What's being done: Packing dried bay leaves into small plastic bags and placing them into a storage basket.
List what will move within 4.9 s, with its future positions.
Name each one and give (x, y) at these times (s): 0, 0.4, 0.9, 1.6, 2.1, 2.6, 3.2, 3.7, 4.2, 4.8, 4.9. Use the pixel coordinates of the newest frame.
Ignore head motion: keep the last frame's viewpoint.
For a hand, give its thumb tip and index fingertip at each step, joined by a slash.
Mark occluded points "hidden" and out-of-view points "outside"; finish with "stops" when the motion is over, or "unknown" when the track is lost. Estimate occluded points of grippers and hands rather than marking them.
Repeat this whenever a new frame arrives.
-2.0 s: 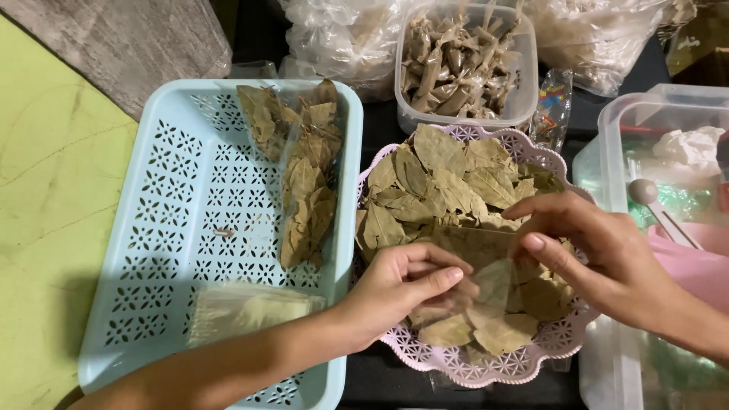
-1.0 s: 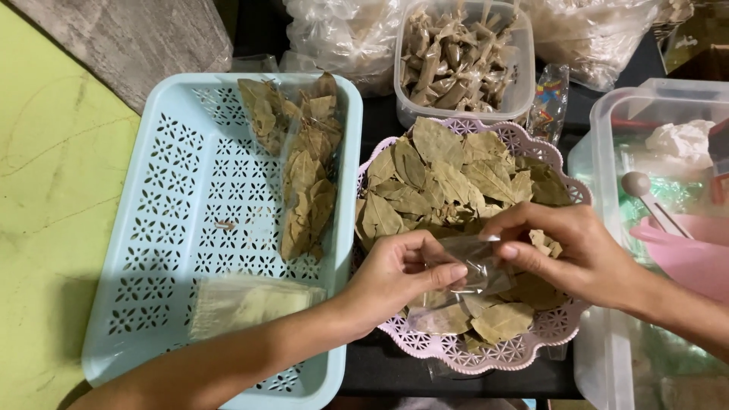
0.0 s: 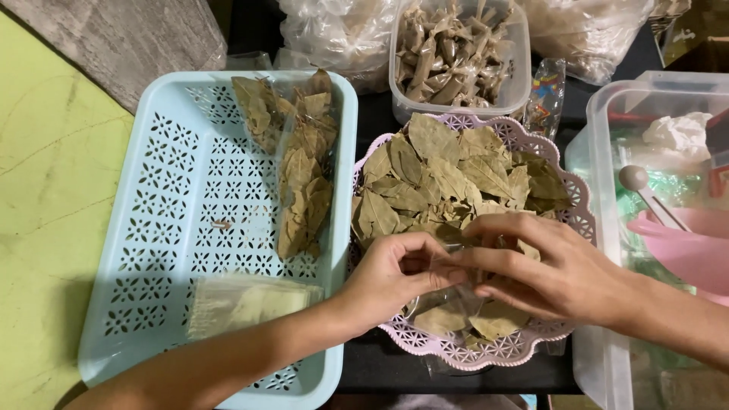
small clear plastic bag: (453, 285) (459, 290) (466, 291) (462, 284) (474, 277) (477, 275) (474, 271) (471, 273) (470, 277) stops
long dried bay leaf: (486, 177) (486, 177) (486, 177) (486, 177) (486, 177) (493, 175) (541, 179) (557, 190) (535, 204) (482, 248) (474, 259)
left hand: (456, 279)/(454, 271) (459, 284)/(460, 278) (458, 291)/(464, 284) (461, 293)/(458, 274) (462, 292)/(462, 274) (461, 291)/(463, 273) (462, 289)/(462, 272) (463, 289)/(460, 272) (463, 294)/(460, 273) (459, 283)/(458, 265) (457, 281)/(456, 262)
right hand: (480, 289)/(463, 254) (476, 283)/(479, 265) (495, 261)/(494, 248) (494, 273)/(495, 264) (548, 166)/(549, 158) (506, 188)/(500, 155) (578, 154)/(559, 143) (587, 170)/(607, 124) (561, 208)/(556, 167) (511, 248)/(515, 214) (513, 240)/(505, 220)

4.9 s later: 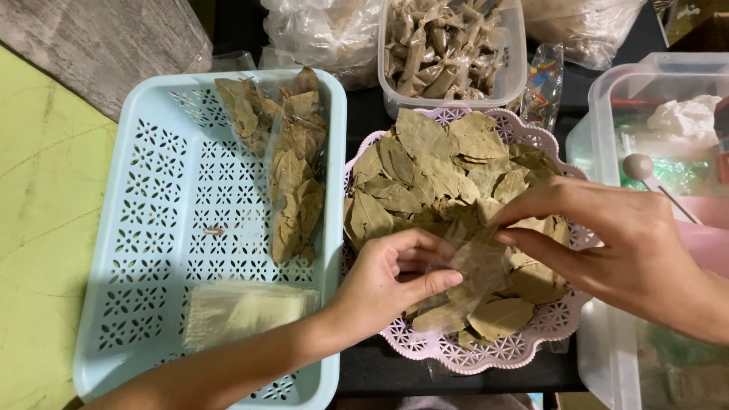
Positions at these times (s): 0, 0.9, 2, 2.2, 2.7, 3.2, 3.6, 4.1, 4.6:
long dried bay leaf: (467, 262) (454, 284) (457, 286) (454, 287) (452, 288) (445, 294) (442, 298) hidden hidden
broad dried bay leaf: (477, 137) (477, 137) (513, 148) (519, 170) (527, 204) (500, 242) (482, 264) (460, 291) (451, 290)
left hand: (452, 283)/(452, 262) (455, 277)/(457, 256) (452, 282)/(455, 261) (453, 283)/(454, 262) (452, 284)/(452, 261) (453, 283)/(455, 262) (453, 283)/(457, 265) (453, 283)/(463, 266) (443, 267)/(453, 249)
right hand: (508, 241)/(499, 220) (503, 196)/(486, 150) (544, 145)/(541, 131) (559, 169)/(557, 128) (567, 190)/(556, 168) (536, 233)/(517, 204) (520, 255)/(491, 237) (486, 281)/(472, 253) (484, 294)/(454, 237)

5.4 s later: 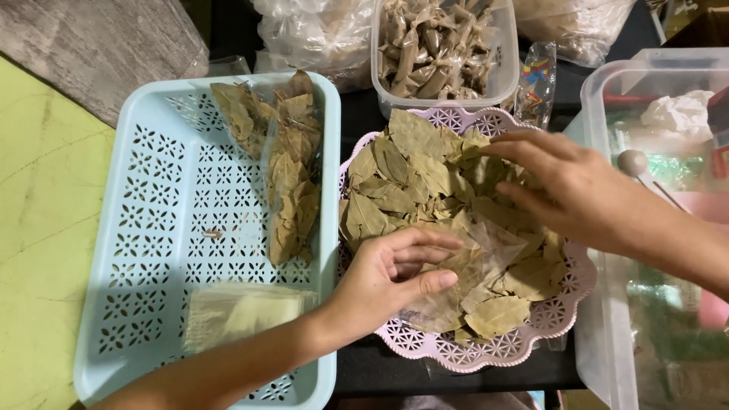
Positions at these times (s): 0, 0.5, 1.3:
right hand: (503, 188)/(485, 154) (488, 200)/(470, 160) (553, 177)/(568, 130)

